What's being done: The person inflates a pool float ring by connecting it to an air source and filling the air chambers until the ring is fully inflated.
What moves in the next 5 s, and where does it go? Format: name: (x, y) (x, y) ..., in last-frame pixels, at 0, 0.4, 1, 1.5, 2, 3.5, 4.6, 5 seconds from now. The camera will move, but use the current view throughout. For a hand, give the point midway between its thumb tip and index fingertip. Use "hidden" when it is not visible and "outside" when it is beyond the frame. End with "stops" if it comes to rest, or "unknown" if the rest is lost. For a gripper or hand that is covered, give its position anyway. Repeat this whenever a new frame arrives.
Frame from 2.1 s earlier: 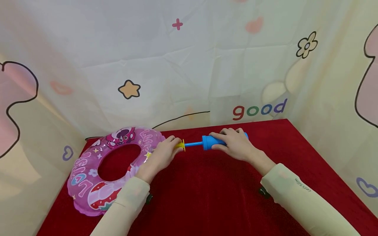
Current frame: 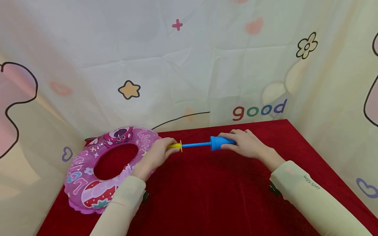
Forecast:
blue and yellow hand pump: (217, 143) (213, 144) (205, 145) (223, 144) (218, 146) (224, 152) (197, 150) (213, 150)
right hand: (220, 140) (215, 141) (207, 143) (226, 141) (221, 143) (228, 148) (198, 147) (216, 146)

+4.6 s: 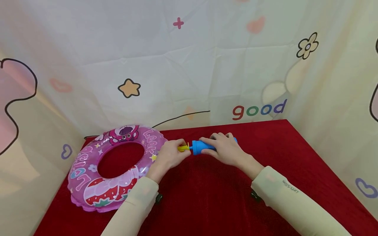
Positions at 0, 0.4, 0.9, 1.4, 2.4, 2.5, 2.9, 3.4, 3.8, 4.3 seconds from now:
blue and yellow hand pump: (201, 147) (217, 147) (230, 145) (210, 148) (226, 147) (226, 148) (212, 148) (203, 151) (223, 150) (224, 148)
right hand: (203, 144) (220, 144) (233, 143) (211, 145) (230, 144) (229, 145) (213, 145) (205, 148) (226, 148) (226, 146)

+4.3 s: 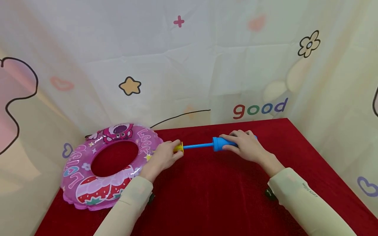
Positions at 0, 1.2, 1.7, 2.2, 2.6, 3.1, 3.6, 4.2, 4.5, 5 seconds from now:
blue and yellow hand pump: (220, 144) (224, 148) (218, 149) (197, 151) (214, 148) (224, 148) (201, 149) (216, 148) (227, 146) (216, 147)
right hand: (222, 141) (227, 145) (220, 147) (199, 147) (217, 145) (227, 146) (203, 146) (219, 145) (230, 143) (218, 143)

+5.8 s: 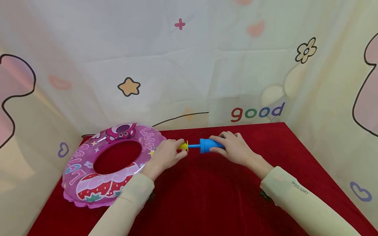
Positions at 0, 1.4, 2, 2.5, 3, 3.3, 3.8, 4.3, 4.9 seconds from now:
blue and yellow hand pump: (208, 146) (204, 145) (206, 147) (220, 145) (211, 145) (197, 146) (203, 147) (219, 148) (206, 148)
right hand: (211, 143) (206, 142) (209, 144) (223, 142) (212, 142) (198, 144) (205, 145) (222, 145) (208, 146)

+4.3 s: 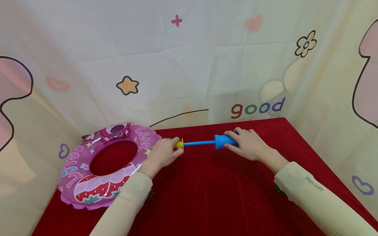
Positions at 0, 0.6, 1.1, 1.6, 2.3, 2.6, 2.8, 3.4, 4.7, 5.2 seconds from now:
blue and yellow hand pump: (221, 142) (207, 142) (203, 144) (224, 141) (225, 143) (212, 144) (206, 144) (218, 143) (198, 146) (212, 147)
left hand: (182, 147) (184, 146) (187, 147) (187, 147) (187, 147) (186, 148) (190, 147) (188, 148) (189, 146) (180, 151)
right hand: (224, 139) (209, 140) (206, 141) (228, 139) (226, 141) (213, 142) (208, 142) (220, 141) (200, 145) (215, 145)

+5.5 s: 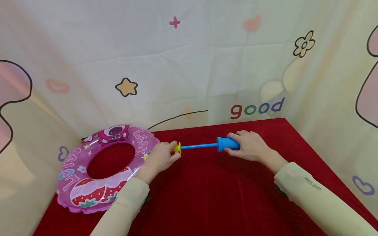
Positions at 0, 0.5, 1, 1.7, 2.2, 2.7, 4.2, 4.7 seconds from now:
pink inflatable swim ring: (109, 167) (107, 166) (118, 168) (120, 168) stops
blue and yellow hand pump: (223, 144) (214, 146) (203, 149) (207, 152) (207, 154) (205, 156) (243, 163) (251, 167)
left hand: (180, 151) (181, 149) (194, 150) (180, 148) (166, 156) stops
right hand: (226, 143) (215, 143) (204, 146) (207, 150) (207, 152) (197, 153) (230, 150) (239, 151)

